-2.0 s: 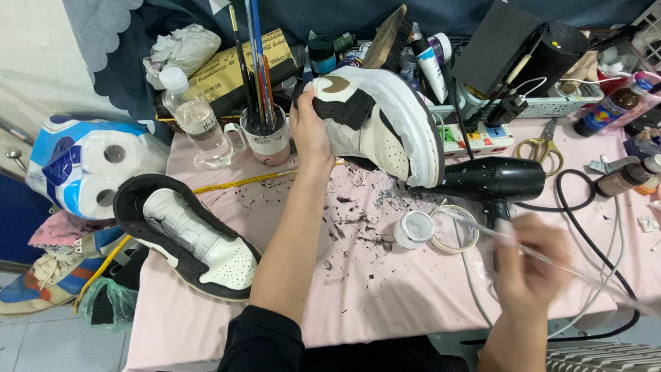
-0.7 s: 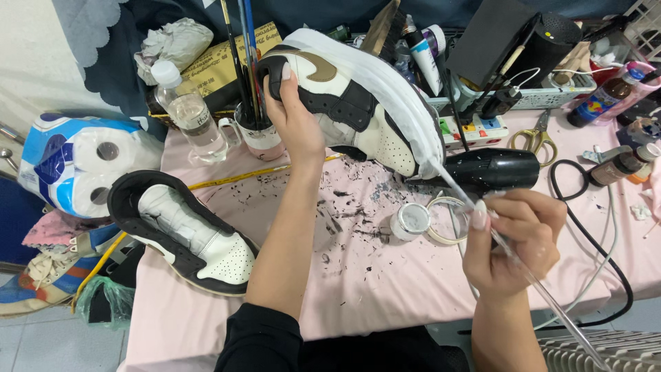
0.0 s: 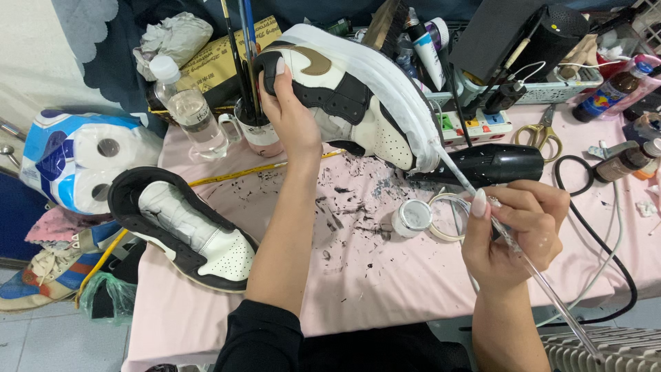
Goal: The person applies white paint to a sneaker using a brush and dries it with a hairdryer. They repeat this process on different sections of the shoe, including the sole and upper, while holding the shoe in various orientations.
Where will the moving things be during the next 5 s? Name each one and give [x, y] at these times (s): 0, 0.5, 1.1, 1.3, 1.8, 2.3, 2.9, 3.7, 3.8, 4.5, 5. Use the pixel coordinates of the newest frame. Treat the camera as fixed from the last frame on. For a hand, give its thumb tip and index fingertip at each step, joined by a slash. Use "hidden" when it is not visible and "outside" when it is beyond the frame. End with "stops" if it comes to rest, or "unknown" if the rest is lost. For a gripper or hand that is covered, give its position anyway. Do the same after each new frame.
clear-handled paintbrush: [513, 246] [501, 260] [502, 249] [495, 258] [500, 273] [513, 256] [513, 254] [500, 269] [494, 260] [493, 254] [510, 243]
right hand: [479, 188]/[498, 209] [472, 210]/[494, 230] [472, 197]/[494, 215] [469, 212]/[490, 230] [482, 235]/[504, 247] [492, 215]/[512, 230] [496, 208]/[510, 223] [482, 235]/[506, 246] [474, 224]/[494, 234] [467, 212]/[491, 227] [500, 224]/[510, 237]

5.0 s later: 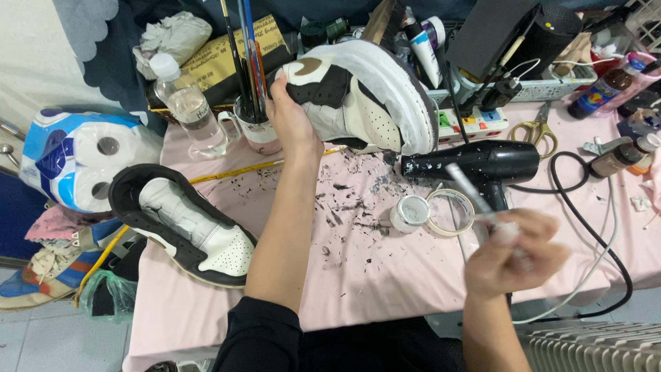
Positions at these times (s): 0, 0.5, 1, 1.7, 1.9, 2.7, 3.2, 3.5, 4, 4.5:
black and white sneaker with brown swoosh and white-painted sole: [359, 97] [359, 98] [357, 97] [361, 95] [353, 89] [349, 99] [358, 121] [356, 117] [363, 116] [362, 114]
clear-handled paintbrush: [506, 236] [455, 205] [447, 201] [538, 251] [558, 250] [549, 257] [508, 253] [491, 276] [524, 232] [520, 262]
left hand: [278, 76]/[286, 67] [277, 74]/[286, 63] [277, 76]/[288, 66] [276, 73]/[284, 57] [271, 75]/[279, 59] [315, 95]/[315, 93] [352, 89]/[346, 86] [349, 86]/[345, 83] [362, 97]/[354, 97] [355, 90]/[349, 90]
right hand: [497, 217]/[506, 230] [426, 206]/[436, 205] [424, 206]/[432, 205] [510, 212]/[545, 225] [538, 214]/[570, 229] [540, 229]/[557, 244] [473, 212]/[500, 223] [454, 225]/[472, 239] [467, 182]/[488, 194] [459, 220]/[478, 235]

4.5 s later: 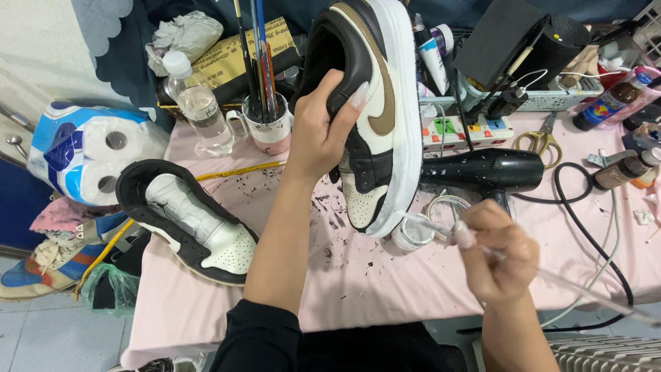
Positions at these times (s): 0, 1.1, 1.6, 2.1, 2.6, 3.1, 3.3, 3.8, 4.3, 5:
black and white sneaker with brown swoosh and white-painted sole: [368, 116] [381, 116] [382, 119] [388, 129] [391, 132] [386, 139] [388, 141] [368, 145] [352, 171] [342, 200]
clear-handled paintbrush: [516, 263] [547, 245] [551, 247] [564, 203] [596, 194] [583, 195] [595, 148] [480, 213] [461, 302] [461, 302]
black hairdryer: [491, 170] [491, 170] [491, 170] [491, 170] [491, 170] [491, 170] [491, 170] [491, 170] [492, 170] [564, 155]
left hand: [362, 92]/[356, 92] [361, 115]/[358, 113] [367, 117]/[368, 108] [377, 122]/[376, 112] [371, 120]/[372, 115] [374, 116]/[372, 116] [378, 120]/[377, 114] [354, 91]/[356, 88] [338, 122]/[334, 119] [326, 167]/[327, 161]
right hand: [459, 222]/[476, 236] [480, 199]/[497, 213] [470, 172]/[491, 188] [475, 140]/[498, 151] [494, 152]/[512, 169] [480, 145]/[498, 164] [485, 110]/[497, 129] [455, 201]/[457, 194] [481, 206]/[496, 201] [544, 211]/[567, 185]

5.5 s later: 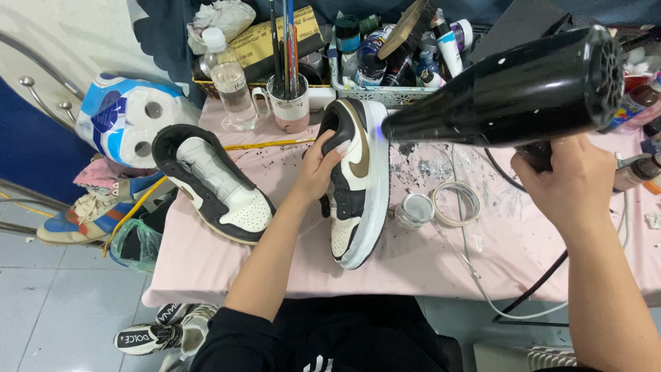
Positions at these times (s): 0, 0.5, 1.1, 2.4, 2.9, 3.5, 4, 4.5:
black and white sneaker with brown swoosh and white-painted sole: [353, 181] [350, 179] [343, 166] [342, 168] [332, 158] [269, 149] [263, 168] [264, 168]
black hairdryer: [522, 95] [507, 139] [523, 186] [523, 158] [521, 158] [503, 170] [486, 167] [490, 166]
left hand: [340, 149]/[342, 136] [340, 144]/[342, 140] [327, 131]/[331, 128] [339, 156]/[338, 148] [311, 129]/[313, 130] [228, 161]/[219, 149] [224, 189]/[204, 182] [222, 191]/[199, 190]
right hand: [517, 152]/[536, 129] [519, 190]/[540, 181] [527, 227]/[539, 207] [539, 194]/[560, 174] [536, 204]/[552, 185] [520, 210]/[537, 197] [502, 208]/[517, 206] [488, 215]/[510, 199]

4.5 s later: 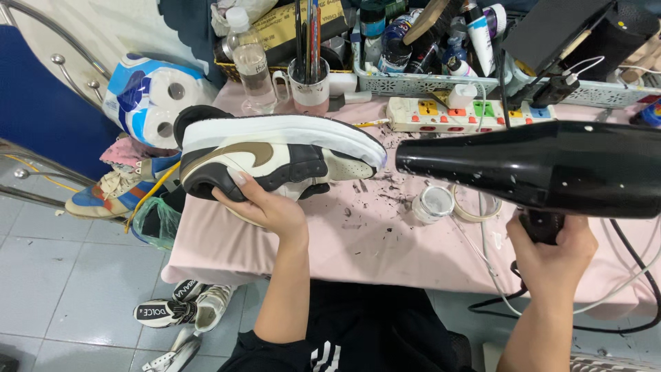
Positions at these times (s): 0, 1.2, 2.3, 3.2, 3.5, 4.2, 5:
black and white sneaker with brown swoosh and white-painted sole: [281, 157] [282, 159] [296, 147] [292, 149] [280, 150] [287, 150] [326, 133]
black hairdryer: [542, 167] [542, 162] [546, 178] [573, 166] [573, 146] [572, 141] [567, 155]
left hand: [239, 179]/[216, 177] [235, 184]/[212, 177] [225, 172]/[214, 158] [244, 185]/[218, 187] [271, 186]/[232, 179] [263, 183]/[238, 170] [251, 169]/[238, 156]
right hand: [516, 215]/[543, 200] [520, 213]/[546, 203] [512, 224]/[539, 209] [536, 219]/[567, 206] [545, 207]/[577, 190] [539, 205]/[571, 185] [519, 212]/[544, 190]

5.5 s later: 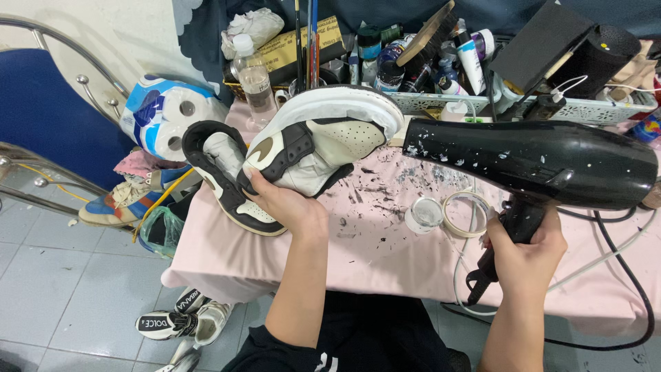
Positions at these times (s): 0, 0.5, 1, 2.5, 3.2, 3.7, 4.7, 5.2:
black and white sneaker with brown swoosh and white-painted sole: [318, 139] [297, 148] [300, 147] [385, 166] [377, 165] [360, 166] [328, 162] [321, 160]
black hairdryer: [537, 163] [549, 153] [583, 135] [491, 161] stops
small jar of white paint: [423, 215] [423, 215] [423, 215] [423, 215] [423, 215] [423, 215] [423, 215] [389, 194]
left hand: [249, 173]/[242, 164] [242, 185]/[223, 182] [263, 156]/[239, 147] [389, 80]/[372, 77] [334, 171]/[363, 165] [338, 163]/[335, 158] [346, 170]/[322, 158] [337, 165]/[310, 156]
right hand: [493, 215]/[515, 197] [508, 207]/[531, 197] [552, 193]/[564, 195] [371, 222]/[426, 174] [391, 219]/[417, 192] [372, 226]/[413, 180] [505, 202]/[527, 191] [404, 227]/[428, 185]

